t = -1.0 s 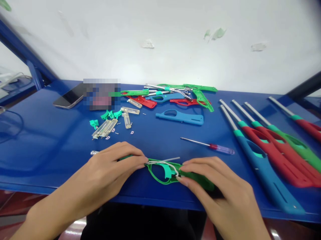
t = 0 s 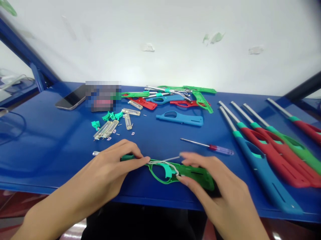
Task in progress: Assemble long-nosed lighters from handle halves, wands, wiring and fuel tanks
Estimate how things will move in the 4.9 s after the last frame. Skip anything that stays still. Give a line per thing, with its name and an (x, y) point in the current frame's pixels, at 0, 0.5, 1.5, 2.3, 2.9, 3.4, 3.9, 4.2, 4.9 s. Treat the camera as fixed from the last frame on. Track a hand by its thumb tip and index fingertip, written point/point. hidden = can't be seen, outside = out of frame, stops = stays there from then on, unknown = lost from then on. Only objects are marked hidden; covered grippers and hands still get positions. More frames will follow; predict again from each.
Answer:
open green lighter body with metal wand and wiring: (160, 165) (160, 165) (164, 169) (164, 169) (165, 170) (166, 169) (165, 169) stops
left hand: (125, 159)/(152, 164) (120, 161)/(152, 163) (121, 166)/(158, 167) (122, 166)/(157, 167) (118, 172)/(162, 163) (120, 176)/(164, 167) (119, 179)/(162, 167) (121, 177)/(162, 169) (126, 166)/(157, 173)
right hand: (183, 173)/(181, 158) (181, 176)/(170, 165) (186, 170)/(174, 168) (178, 174)/(171, 171) (175, 181)/(170, 172) (180, 178)/(176, 174) (178, 177)/(176, 174) (178, 177)/(176, 174) (178, 174)/(175, 172)

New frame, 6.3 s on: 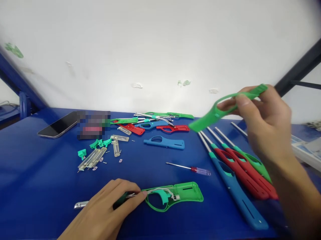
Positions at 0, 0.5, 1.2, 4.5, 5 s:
open green lighter body with metal wand and wiring: (154, 191) (146, 194) stops
green handle half: (226, 108) (189, 132) (186, 140) stops
clear fuel tank: (116, 148) (116, 148) (117, 150) (159, 202) (159, 201)
left hand: (118, 200)/(149, 194) (104, 173)/(119, 166) (92, 165)/(95, 170) (147, 188)/(145, 203) (146, 191)/(142, 205)
right hand: (240, 98)/(225, 97) (187, 134)/(184, 133) (121, 146)/(125, 141) unknown

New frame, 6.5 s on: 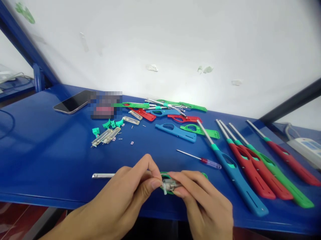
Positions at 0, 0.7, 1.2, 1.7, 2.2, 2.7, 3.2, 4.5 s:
open green lighter body with metal wand and wiring: (164, 175) (164, 175) (164, 175) (164, 175) (164, 175) (165, 178) (161, 178) (175, 177)
clear fuel tank: (172, 185) (171, 189) (170, 192) (176, 190) (178, 179) (155, 161) (137, 141) (174, 186)
left hand: (159, 175)/(152, 192) (159, 184)/(155, 203) (161, 184)/(150, 210) (156, 185)/(147, 207) (173, 180)/(173, 179) (153, 150)/(156, 158) (139, 139)/(142, 139) (170, 177)/(171, 182)
right hand: (177, 183)/(169, 178) (176, 185)/(167, 180) (176, 185)/(167, 188) (176, 192)/(174, 181) (177, 182)/(183, 172) (179, 192)/(180, 178) (181, 186)/(177, 179) (174, 191)/(168, 182)

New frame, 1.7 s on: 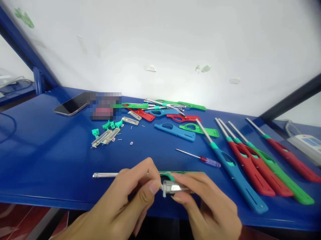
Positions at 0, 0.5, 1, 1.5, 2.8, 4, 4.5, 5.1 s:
open green lighter body with metal wand and wiring: (164, 174) (164, 174) (164, 176) (160, 177) (173, 175) (175, 184) (175, 183) (176, 187)
clear fuel tank: (174, 188) (176, 177) (153, 160) (134, 141) (172, 184) (204, 177) stops
left hand: (155, 183)/(146, 205) (171, 178)/(172, 178) (151, 149)/(155, 158) (137, 138)/(139, 139) (168, 176)/(169, 180) (168, 173)/(183, 179) (161, 173)/(176, 178) (161, 178)/(185, 175)
right hand: (174, 190)/(173, 180) (175, 181)/(182, 170) (178, 190)/(178, 176) (179, 184)/(175, 177) (173, 189)/(167, 181) (214, 174)/(202, 175) stops

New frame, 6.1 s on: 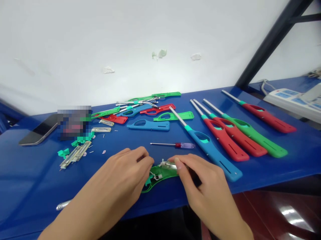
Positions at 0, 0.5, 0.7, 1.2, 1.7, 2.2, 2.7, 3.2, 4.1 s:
clear fuel tank: (171, 166) (169, 166) (168, 166) (167, 167) (166, 168) (165, 168) stops
left hand: (141, 165)/(152, 172) (149, 166)/(157, 164) (148, 166)/(156, 168) (149, 169)/(156, 169) (148, 169)/(155, 168) (147, 167)/(152, 158) (148, 169)/(151, 166) stops
right hand: (179, 161)/(170, 165) (177, 161)/(168, 165) (176, 161)/(166, 166) (174, 162)/(165, 166) (173, 163)/(164, 167) (173, 163)/(164, 168) stops

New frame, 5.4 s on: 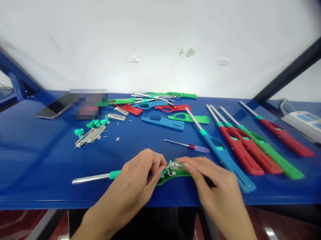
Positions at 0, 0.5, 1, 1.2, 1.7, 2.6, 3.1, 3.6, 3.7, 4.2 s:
left hand: (158, 166)/(152, 174) (158, 165)/(149, 176) (160, 165)/(162, 172) (160, 166)/(173, 160) (171, 176)/(172, 167) (171, 175)/(172, 168) stops

